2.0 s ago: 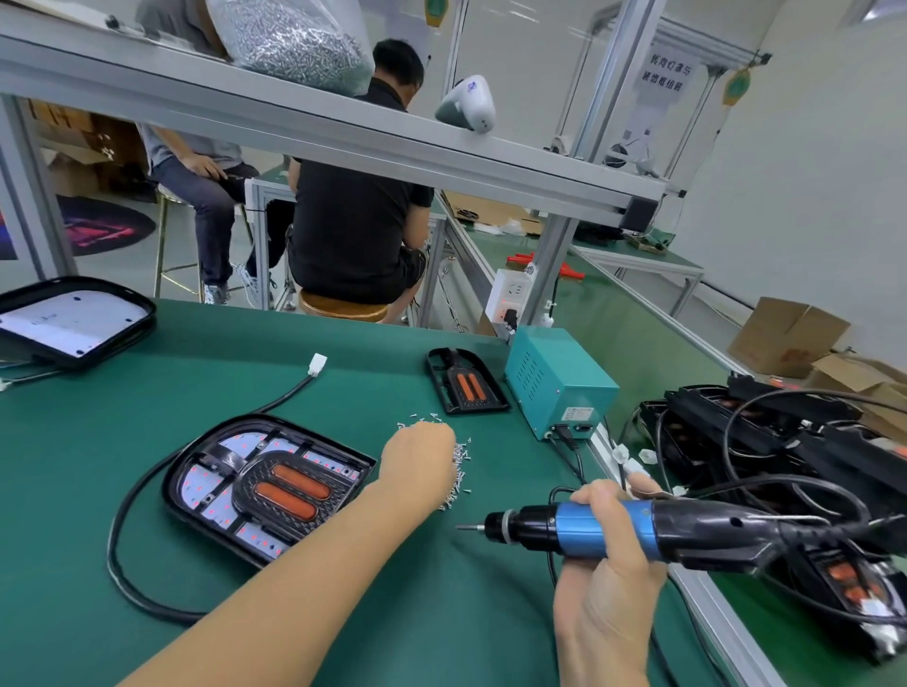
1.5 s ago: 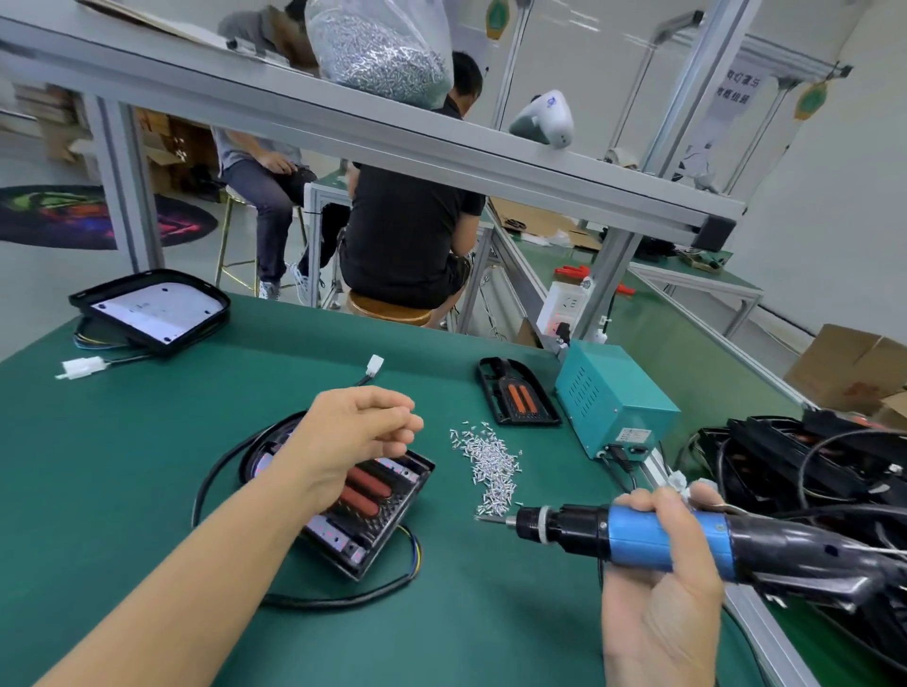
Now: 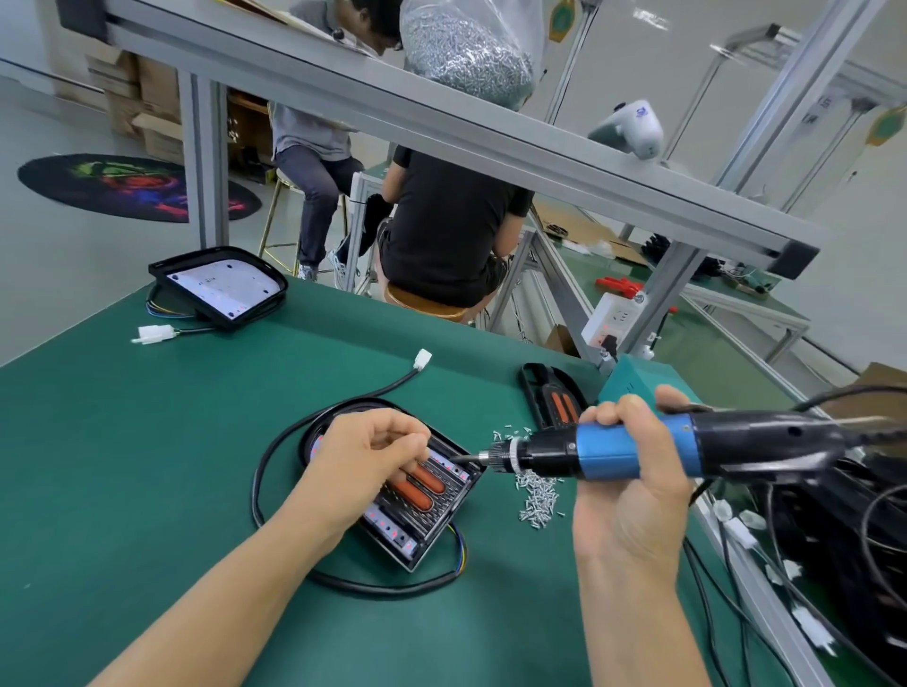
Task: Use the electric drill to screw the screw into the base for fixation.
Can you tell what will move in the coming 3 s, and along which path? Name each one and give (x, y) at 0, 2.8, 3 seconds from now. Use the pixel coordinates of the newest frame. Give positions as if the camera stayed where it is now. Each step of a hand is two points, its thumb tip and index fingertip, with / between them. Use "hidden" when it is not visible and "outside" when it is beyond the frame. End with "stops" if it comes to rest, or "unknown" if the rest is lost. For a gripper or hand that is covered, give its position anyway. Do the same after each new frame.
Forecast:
blue and black electric screwdriver: (663, 446) hidden (797, 552)
left hand: (420, 444)/(429, 447) (525, 465)/(529, 483) (521, 475)/(528, 474)

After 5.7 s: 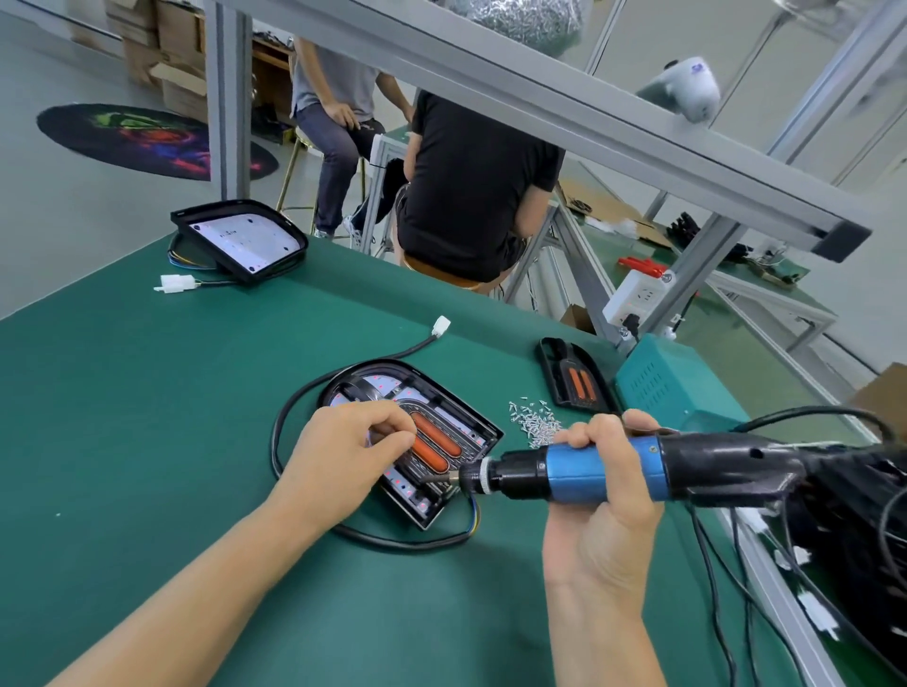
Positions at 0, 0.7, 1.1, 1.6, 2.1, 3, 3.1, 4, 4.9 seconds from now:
blue and black electric screwdriver: (632, 470) (797, 557) (828, 561) (879, 524) (747, 456) (509, 376) (489, 373) (673, 383) (637, 476)
left hand: (407, 436)/(416, 447) (515, 414)/(524, 424) (511, 415)/(529, 425) (521, 449)/(528, 456) (458, 446)/(460, 449) (339, 416)/(344, 421) (340, 417)/(342, 423) (347, 400)/(352, 408) (513, 483)/(511, 458)
right hand: (588, 424)/(619, 416) (734, 498)/(781, 508) (757, 499)/(808, 513) (818, 462)/(855, 473) (707, 397)/(741, 401) (490, 341)/(520, 336) (470, 337)/(503, 330) (651, 331)/(669, 338) (585, 454)/(631, 468)

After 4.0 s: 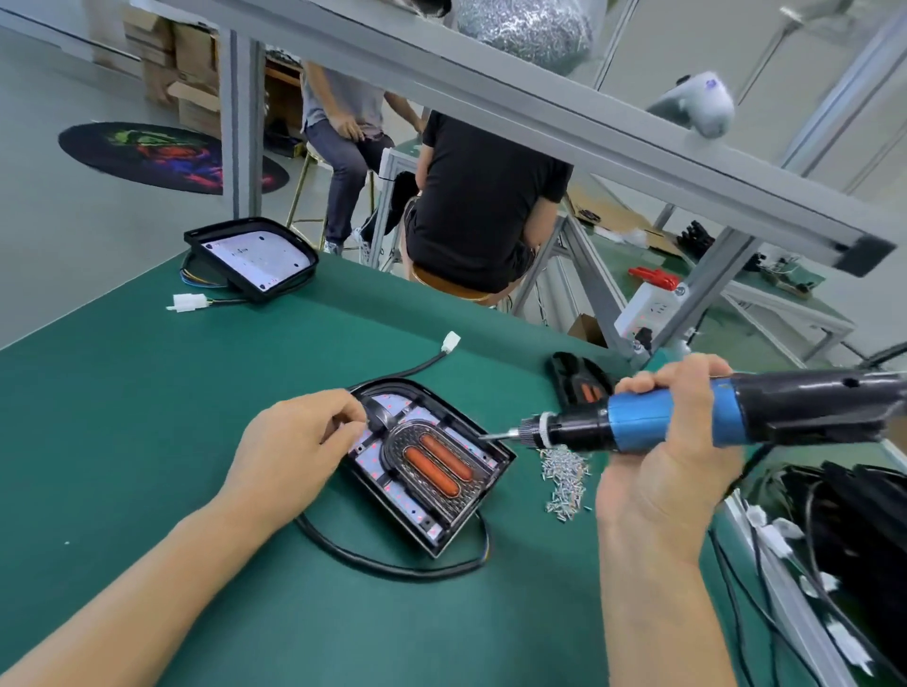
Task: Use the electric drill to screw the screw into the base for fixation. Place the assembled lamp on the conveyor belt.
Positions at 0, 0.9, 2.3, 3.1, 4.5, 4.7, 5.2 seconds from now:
blue and black electric screwdriver: (697, 415) (648, 500) stops
assembled black lamp with orange strips: (422, 462) (423, 449) (420, 461) (410, 459) (404, 448) (402, 439) (438, 386)
left hand: (357, 422)/(361, 430) (526, 506)/(523, 479) (516, 419)/(513, 405) (310, 438)/(285, 399) (359, 396)/(363, 371) (359, 390)/(364, 357) (404, 328)/(419, 297)
right hand: (670, 355)/(688, 361) (599, 474)/(647, 489) (506, 419)/(486, 406) (434, 456)/(431, 447) (433, 455)/(477, 340) (427, 454)/(472, 323) (470, 420)/(481, 357)

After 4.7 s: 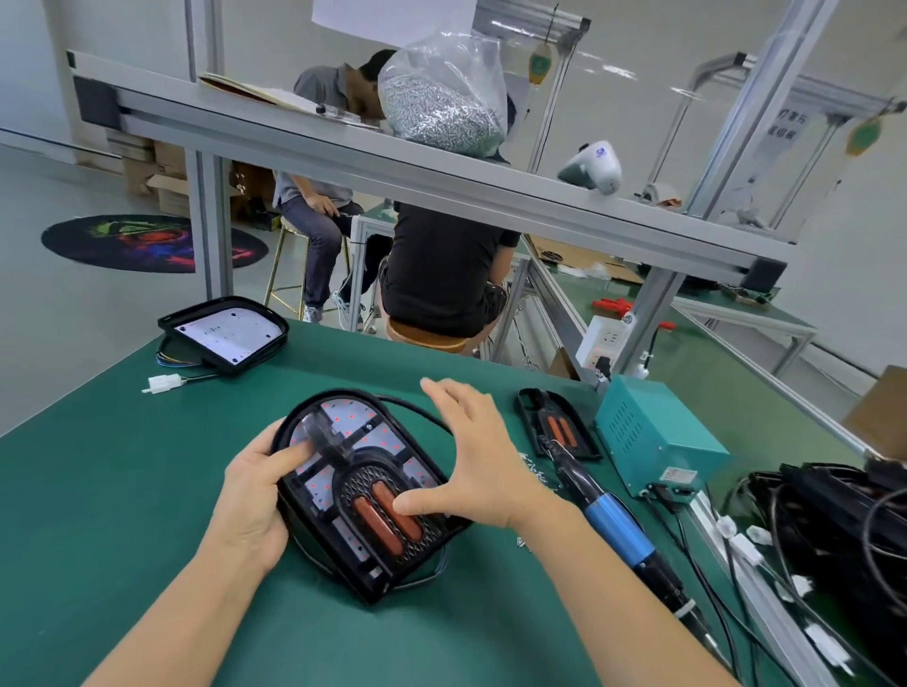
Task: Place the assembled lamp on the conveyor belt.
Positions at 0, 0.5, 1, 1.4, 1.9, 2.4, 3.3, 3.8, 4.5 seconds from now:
assembled black lamp with orange strips: (366, 490) (389, 437) (624, 394) (894, 425) outside outside outside outside outside
left hand: (321, 449)/(326, 417) (354, 387)/(364, 358) (601, 431)/(599, 390) (846, 469)/(850, 451) outside outside outside outside (820, 499)/(847, 482)
right hand: (389, 502)/(423, 374) (422, 464)/(428, 405) (649, 428)/(658, 398) outside outside outside outside outside outside

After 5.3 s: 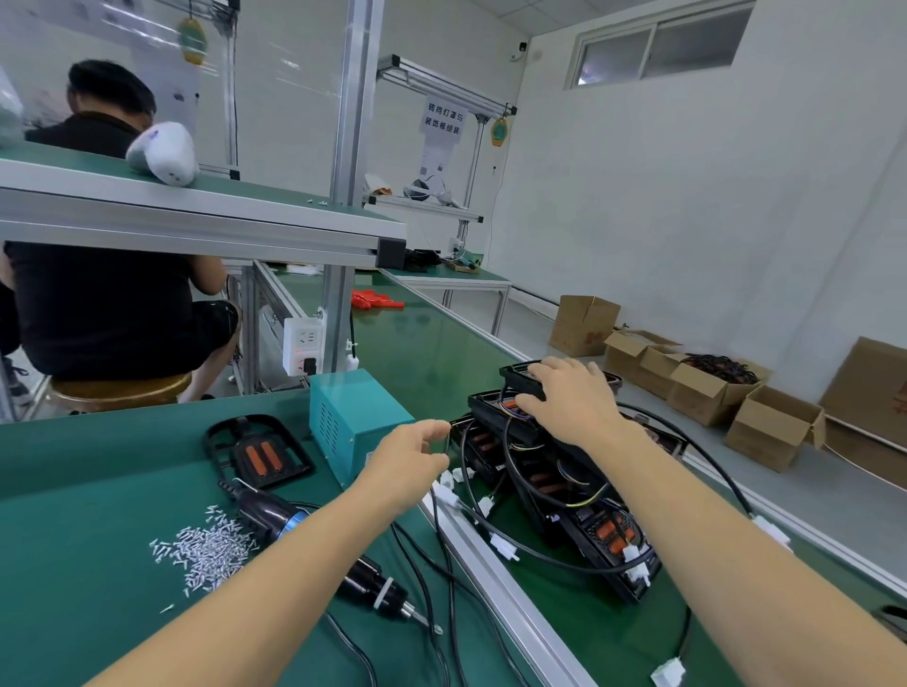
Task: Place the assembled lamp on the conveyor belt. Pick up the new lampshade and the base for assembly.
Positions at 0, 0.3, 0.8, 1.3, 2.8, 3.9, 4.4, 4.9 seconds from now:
assembled black lamp with orange strips: (553, 382) (526, 395) stops
black lampshade with orange strips: (258, 452) (258, 452) (258, 452) (258, 452) (258, 452) (228, 453) (247, 452) (187, 419)
left hand: (442, 453)/(452, 416) (400, 489)/(394, 418) (161, 586)/(103, 498) outside outside outside outside outside
right hand: (519, 389)/(529, 365) (403, 434)/(430, 389) (116, 557)/(171, 486) outside outside (172, 453)/(210, 413) (202, 491)/(254, 446) (158, 466)/(221, 400)

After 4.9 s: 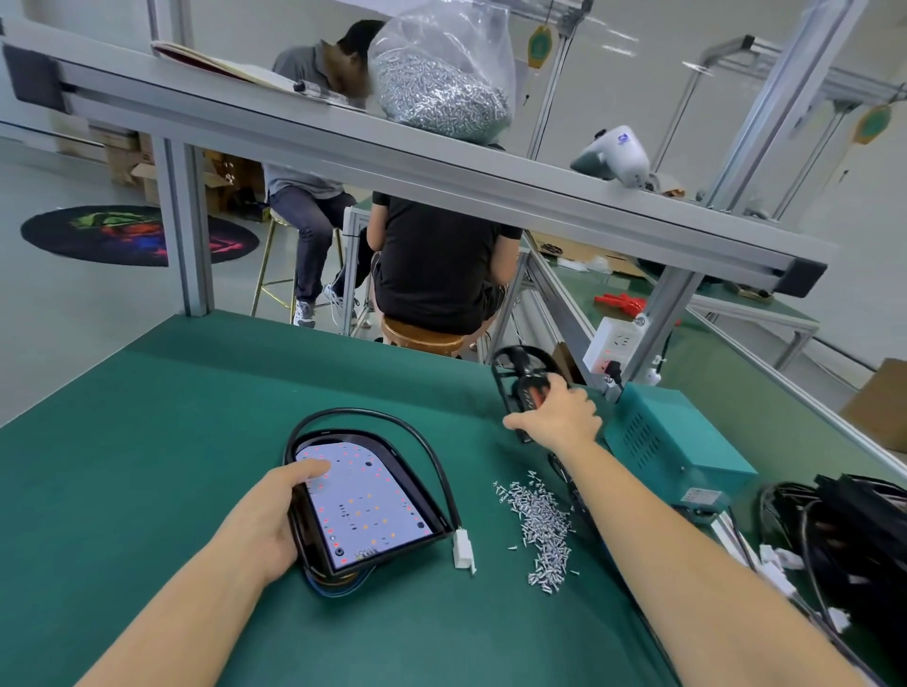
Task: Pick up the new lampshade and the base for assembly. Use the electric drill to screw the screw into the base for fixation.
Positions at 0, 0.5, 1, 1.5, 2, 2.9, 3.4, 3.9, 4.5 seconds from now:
black lamp base with white LED board: (363, 501) (335, 512) (342, 543) (352, 587) (375, 598) (396, 598) (426, 604) stops
black lampshade with orange strips: (530, 390) (360, 477) (355, 534) (361, 590) (379, 589) (403, 592) (446, 600) stops
left hand: (333, 472)/(344, 473) (308, 451)/(355, 459) (313, 477)/(358, 479) (290, 510)/(255, 468) (273, 533)/(298, 480) (293, 544)/(314, 499) (432, 466)/(437, 452) (500, 539)/(505, 521) (511, 509)/(519, 528)
right hand: (505, 421)/(553, 381) (342, 529)/(395, 476) (325, 592)/(389, 503) (348, 634)/(387, 548) (503, 523)/(512, 542) (496, 479)/(481, 457) (624, 576)/(641, 549) (626, 572)/(642, 544) (624, 566)/(644, 551)

